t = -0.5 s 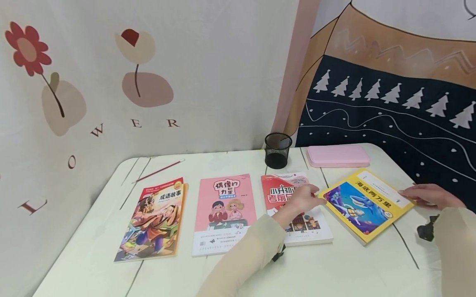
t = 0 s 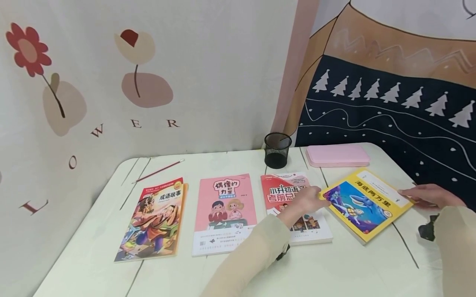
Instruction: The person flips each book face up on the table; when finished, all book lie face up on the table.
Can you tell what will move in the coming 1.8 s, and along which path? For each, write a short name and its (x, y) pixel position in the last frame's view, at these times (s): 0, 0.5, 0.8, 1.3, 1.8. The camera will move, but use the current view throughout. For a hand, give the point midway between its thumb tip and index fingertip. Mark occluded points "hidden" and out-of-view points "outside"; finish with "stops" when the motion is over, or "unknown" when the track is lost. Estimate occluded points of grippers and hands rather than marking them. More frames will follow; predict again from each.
left hand: (321, 197) (323, 206) (328, 214) (338, 232) unknown
right hand: (400, 196) (392, 188) (385, 184) (372, 181) unknown

